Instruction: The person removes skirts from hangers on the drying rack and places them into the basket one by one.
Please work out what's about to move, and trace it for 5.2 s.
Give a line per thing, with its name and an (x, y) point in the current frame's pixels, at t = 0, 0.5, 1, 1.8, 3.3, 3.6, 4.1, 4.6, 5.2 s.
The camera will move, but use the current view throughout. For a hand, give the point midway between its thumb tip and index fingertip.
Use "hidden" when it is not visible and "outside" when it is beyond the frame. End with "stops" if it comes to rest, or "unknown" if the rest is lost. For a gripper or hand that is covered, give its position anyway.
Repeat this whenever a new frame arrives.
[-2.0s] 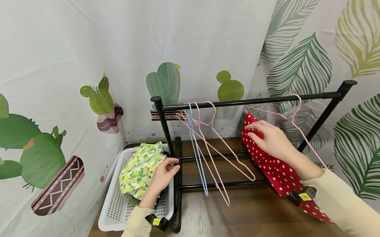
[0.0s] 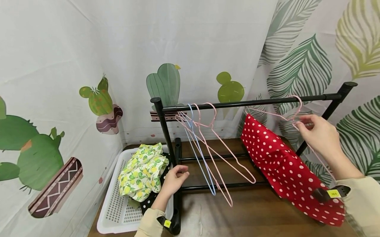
red polka dot skirt: (287, 170) (287, 170) (287, 170) (288, 170) (283, 173) (280, 173) (279, 173) (276, 173) (271, 173)
pink wire hanger: (291, 121) (291, 121) (290, 121) (288, 120) (284, 119) (281, 118) (279, 118) (273, 118) (264, 120)
left hand: (190, 171) (190, 172) (190, 172) (193, 173) (196, 174) (196, 174) (197, 173) (199, 173) (201, 171)
right hand: (302, 121) (295, 121) (293, 122) (292, 124) (289, 123) (287, 122) (284, 121) (276, 120) (265, 122)

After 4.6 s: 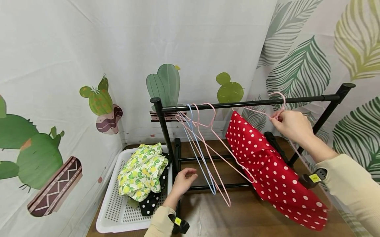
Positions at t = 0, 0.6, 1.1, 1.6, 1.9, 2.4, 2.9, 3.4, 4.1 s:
red polka dot skirt: (273, 172) (267, 172) (261, 173) (257, 174) (255, 174) (250, 176) (246, 176) (244, 176) (240, 177)
pink wire hanger: (272, 118) (262, 120) (255, 122) (249, 123) (246, 123) (241, 124) (235, 125) stops
left hand: (198, 173) (201, 171) (202, 170) (205, 171) (206, 171) (206, 171) (208, 170) (209, 170) (203, 170)
right hand: (275, 121) (264, 122) (256, 122) (251, 123) (248, 123) (242, 125) (236, 127) stops

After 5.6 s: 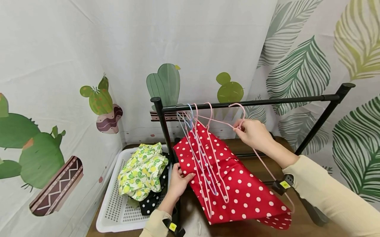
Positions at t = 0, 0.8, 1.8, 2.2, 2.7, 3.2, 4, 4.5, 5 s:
red polka dot skirt: (230, 181) (229, 184) (223, 185) (220, 185) (217, 184) (216, 182) (216, 180) (214, 178) (213, 177)
left hand: (191, 169) (190, 172) (182, 179) (177, 179) (172, 181) (165, 176) (165, 181) (162, 180) (159, 177)

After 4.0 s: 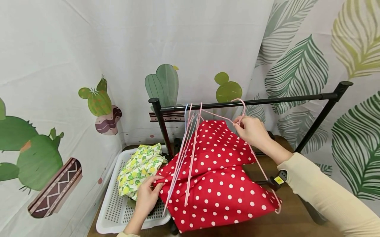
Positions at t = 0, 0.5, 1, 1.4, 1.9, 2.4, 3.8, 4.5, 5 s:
red polka dot skirt: (215, 180) (214, 178) (212, 177) (211, 176) (205, 179) (176, 188) (144, 174) (123, 168) (113, 163)
left hand: (165, 181) (161, 180) (158, 177) (156, 177) (145, 176) (133, 167) (95, 146) (65, 137) (49, 130)

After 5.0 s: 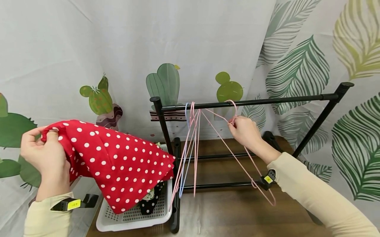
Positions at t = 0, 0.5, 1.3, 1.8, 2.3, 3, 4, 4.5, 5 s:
red polka dot skirt: (114, 161) (104, 157) (137, 173) (145, 180) (149, 186) (150, 191) (150, 194) stops
pink wire hanger: (230, 124) (227, 123) (224, 124) (222, 124) (220, 125) (215, 125) (211, 125) (215, 126) (214, 126)
left hand: (51, 128) (33, 122) (93, 140) (116, 150) (136, 159) (148, 173) (150, 184) (151, 188) (149, 183)
right hand: (230, 124) (228, 123) (225, 124) (223, 124) (221, 124) (217, 125) (212, 126) (215, 127) (225, 130)

